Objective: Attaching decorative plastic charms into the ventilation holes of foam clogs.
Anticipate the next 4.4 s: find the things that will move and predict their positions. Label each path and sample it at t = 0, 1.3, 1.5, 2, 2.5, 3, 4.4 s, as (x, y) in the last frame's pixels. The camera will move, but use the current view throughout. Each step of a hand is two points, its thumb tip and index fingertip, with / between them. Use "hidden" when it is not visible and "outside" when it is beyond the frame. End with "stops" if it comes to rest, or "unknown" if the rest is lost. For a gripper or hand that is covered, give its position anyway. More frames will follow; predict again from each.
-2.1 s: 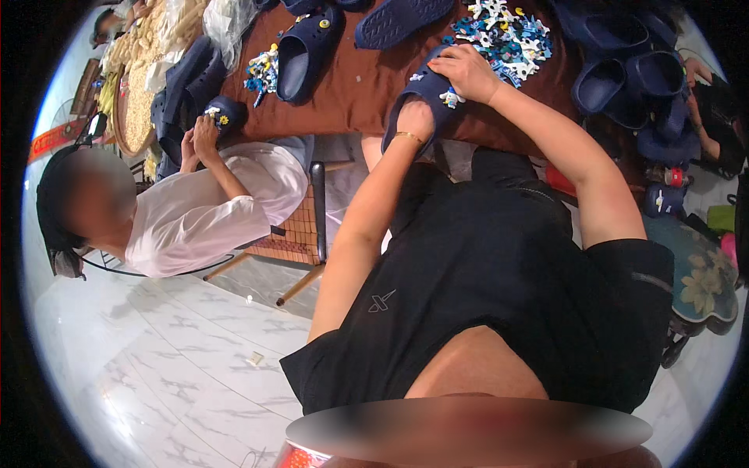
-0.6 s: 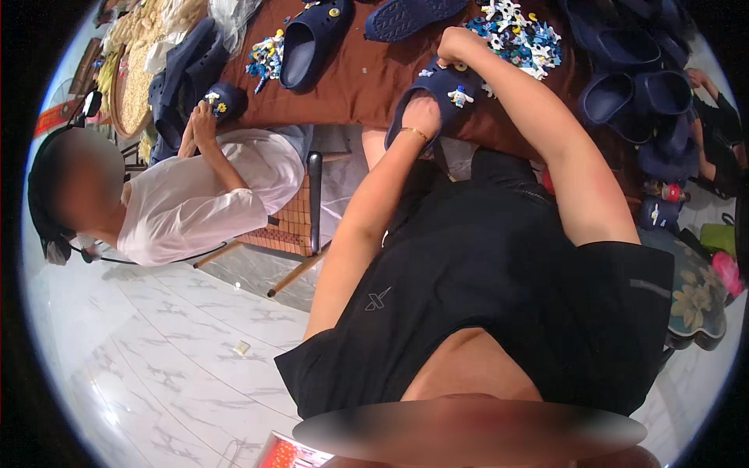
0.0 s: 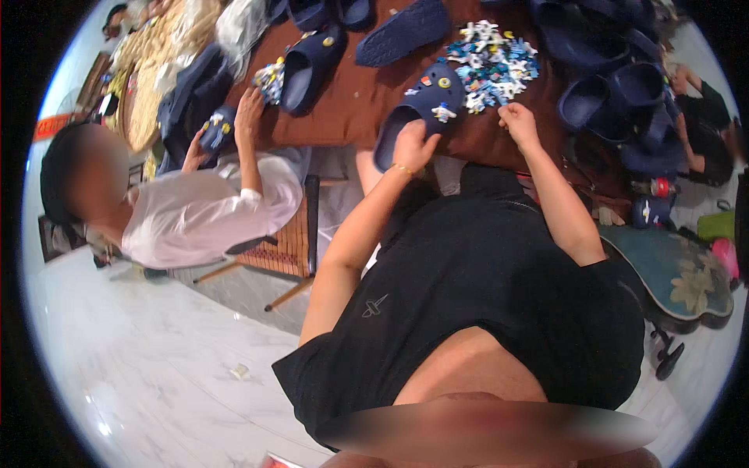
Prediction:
navy foam clog: (421, 113) (472, 14) (472, 14) (472, 18) (472, 21) outside outside
navy foam clog: hidden (635, 86) (634, 86) (477, 75) (418, 100) stops
left hand: (440, 136)/(426, 133) (400, 65)/(397, 42) (418, 82)/(420, 59) (434, 141)/(439, 129) (421, 118)/(421, 111) (426, 118)/(425, 125) (427, 118)/(426, 125)
right hand: (500, 108)/(500, 111) (616, 106)/(610, 110) (617, 89)/(610, 102) (490, 135)/(493, 113) (468, 79)/(485, 62) (449, 29)/(460, 16) (372, 42)/(365, 38)

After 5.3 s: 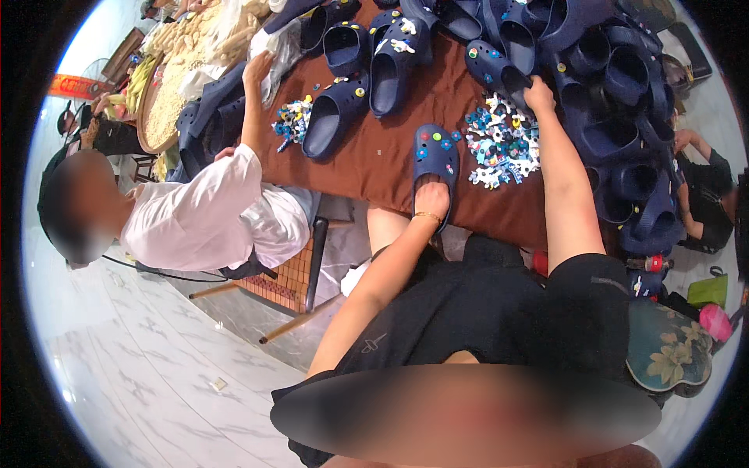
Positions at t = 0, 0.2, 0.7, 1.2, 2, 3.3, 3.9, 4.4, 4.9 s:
right hand: (526, 88)/(533, 81) (525, 75)/(531, 67) (451, 123)/(446, 111) (441, 146)/(446, 134) (444, 137)/(446, 133) (433, 153)/(427, 148) (487, 137)/(486, 125) (438, 136)/(437, 134) (441, 134)/(438, 128)

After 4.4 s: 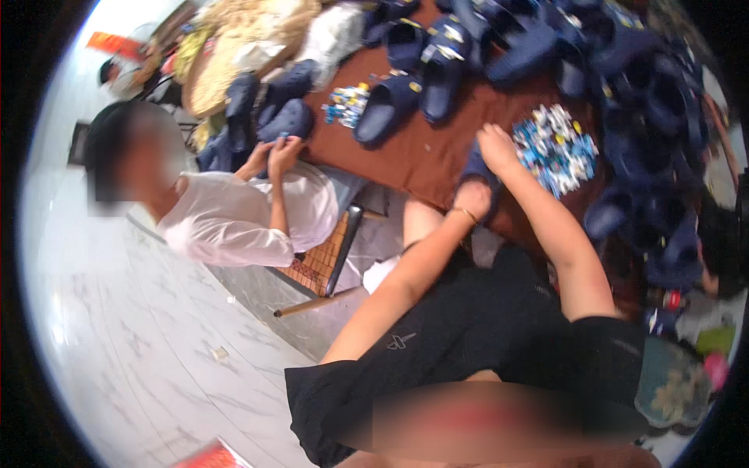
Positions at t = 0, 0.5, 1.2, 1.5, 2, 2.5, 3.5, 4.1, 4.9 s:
right hand: (485, 140)/(485, 138) (488, 139)/(485, 133) (486, 142)/(485, 138) (487, 142)/(487, 136) (490, 144)/(488, 136) (523, 137)/(525, 133) (554, 168)/(561, 161) (563, 164)/(562, 162) (548, 161)/(551, 158)

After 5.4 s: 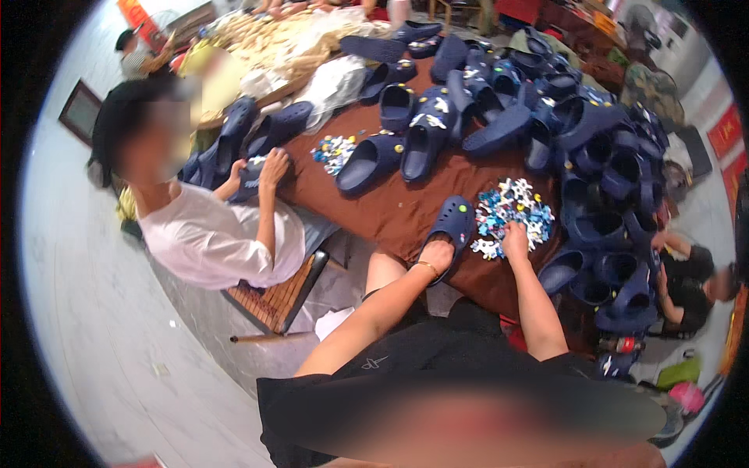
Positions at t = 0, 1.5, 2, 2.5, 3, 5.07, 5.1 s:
blue lettered word charm: hidden (478, 179) (444, 218) (441, 214) stops
right hand: (508, 230)/(509, 228) (485, 181)/(481, 179) (448, 212)/(447, 208) (446, 213)/(452, 218) (442, 215)/(456, 218) (469, 219)/(469, 218) (467, 218)/(468, 218)

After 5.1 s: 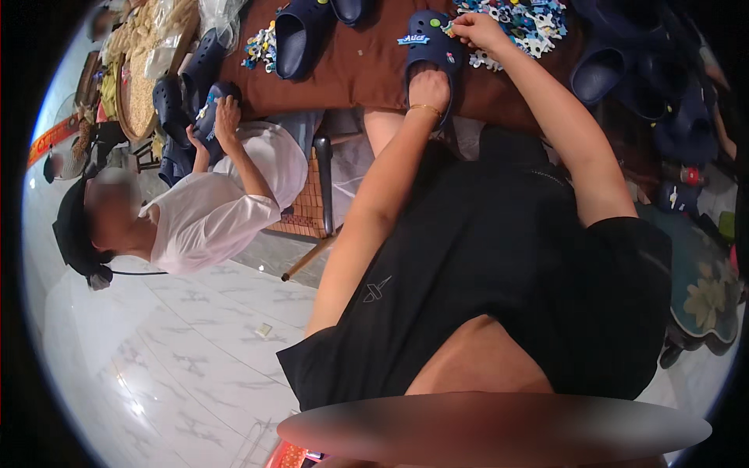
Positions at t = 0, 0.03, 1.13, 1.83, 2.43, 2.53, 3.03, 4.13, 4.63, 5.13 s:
navy foam clog: (431, 61) (432, 60) (432, 61) (400, 50) outside outside outside stops
navy foam clog: hidden hidden hidden hidden hidden hidden outside (407, 61) (411, 61) (410, 67)
blue lettered word charm: (413, 40) (414, 39) (417, 40) (378, 31) hidden hidden hidden hidden hidden hidden
small green and yellow charm: (449, 29) (447, 30) (445, 33) (412, 17) hidden hidden hidden hidden hidden hidden
left hand: (443, 79)/(440, 84) (443, 78)/(440, 84) (446, 77)/(445, 83) (400, 70)/(398, 64) (375, 18)/(378, 3) (408, 57)/(414, 41) (444, 97)/(442, 82) (418, 84)/(413, 76) (415, 84)/(412, 85) (418, 86)/(415, 86)
right hand: (454, 32)/(454, 31) (451, 32)/(452, 31) (448, 34)/(469, 37) (492, 59)/(493, 60) outside unknown

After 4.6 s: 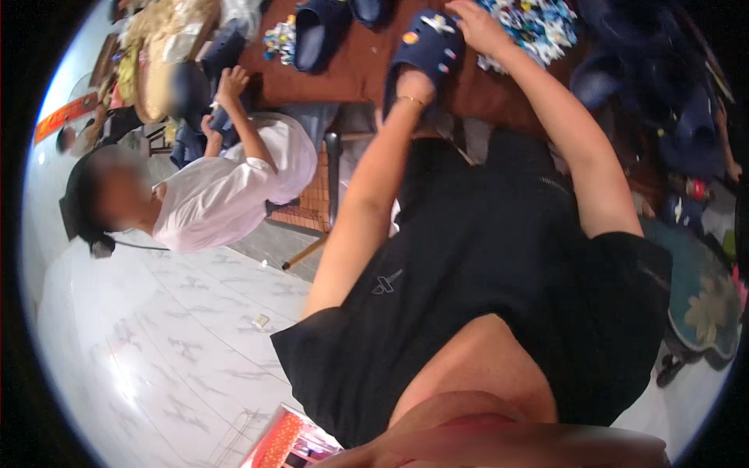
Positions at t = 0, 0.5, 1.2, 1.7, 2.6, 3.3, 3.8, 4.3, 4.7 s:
small blue flower charm: hidden hidden hidden hidden hidden hidden (464, 21) (448, 53) (442, 54)
right hand: (463, 20)/(455, 8) (433, 21)/(428, 13) (459, 66)/(445, 48) (461, 70)/(466, 66) (440, 23)/(440, 15) (478, 28)/(473, 22) (466, 21)/(468, 19) (453, 53)/(452, 47) (449, 51)/(455, 42)

